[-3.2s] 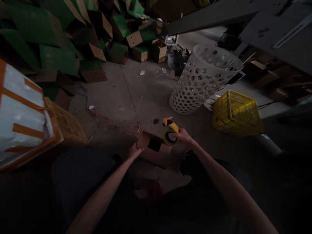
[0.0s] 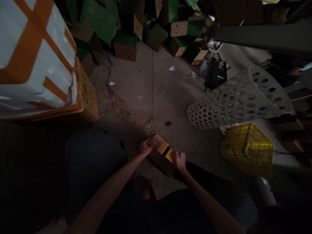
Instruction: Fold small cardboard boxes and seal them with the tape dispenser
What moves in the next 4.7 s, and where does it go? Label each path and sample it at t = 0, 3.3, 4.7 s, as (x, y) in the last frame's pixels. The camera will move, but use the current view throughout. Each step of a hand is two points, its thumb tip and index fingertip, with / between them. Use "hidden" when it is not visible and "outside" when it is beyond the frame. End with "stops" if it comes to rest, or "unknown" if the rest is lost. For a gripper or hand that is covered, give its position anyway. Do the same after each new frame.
yellow tape dispenser: (168, 153) (161, 146) (160, 147)
left hand: (156, 143)/(150, 138) (142, 128)/(143, 131) unknown
right hand: (174, 147)/(172, 156) (168, 144)/(167, 152) (167, 144)/(167, 152)

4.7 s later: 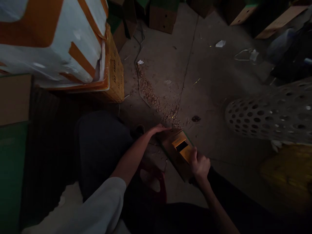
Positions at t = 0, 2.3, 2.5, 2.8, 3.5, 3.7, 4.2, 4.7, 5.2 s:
small cardboard box: hidden hidden (178, 155) (180, 155) (180, 157) (182, 157) (186, 160) stops
yellow tape dispenser: (184, 148) (182, 150) (183, 149) (183, 148) (185, 153) (189, 159) (191, 164) (194, 168) (206, 187)
right hand: (194, 148)/(191, 157) (194, 150)/(190, 157) (194, 150)/(191, 156) (195, 150)/(191, 155) (194, 154)/(193, 160) (199, 160)/(196, 166) (203, 166)/(198, 171) (202, 170)/(199, 175) (213, 191)/(211, 193)

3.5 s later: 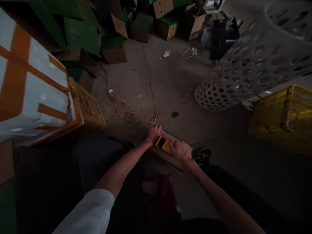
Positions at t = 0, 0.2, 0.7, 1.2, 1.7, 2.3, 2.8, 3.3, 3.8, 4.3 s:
small cardboard box: (167, 151) (168, 150) (172, 151) (173, 152) (172, 151) (173, 153) stops
yellow tape dispenser: (165, 145) (170, 148) (173, 151) (176, 153) (195, 165) (198, 169) (200, 173) (214, 185) (194, 168) (195, 169)
left hand: (161, 128)/(162, 129) (161, 128)/(161, 129) (168, 132)/(171, 130) (169, 131)/(167, 133) (170, 132)/(168, 133) (173, 134)/(170, 134) (194, 149)/(189, 150) (193, 149)/(188, 149) (193, 150)/(189, 149) (192, 150)/(187, 148)
right hand: (170, 142)/(174, 148) (176, 144)/(179, 151) (181, 148)/(183, 155) (181, 151)/(185, 157) (200, 165)/(203, 169) (202, 169)/(206, 172) (204, 173)/(205, 174) (217, 185)/(220, 188) (193, 165)/(195, 165) (194, 166)/(195, 164)

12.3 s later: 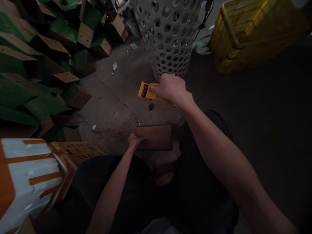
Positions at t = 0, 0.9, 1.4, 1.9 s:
right hand: (150, 87)/(159, 84) (152, 88)/(162, 84) (153, 88)/(162, 83) (156, 87)/(164, 83)

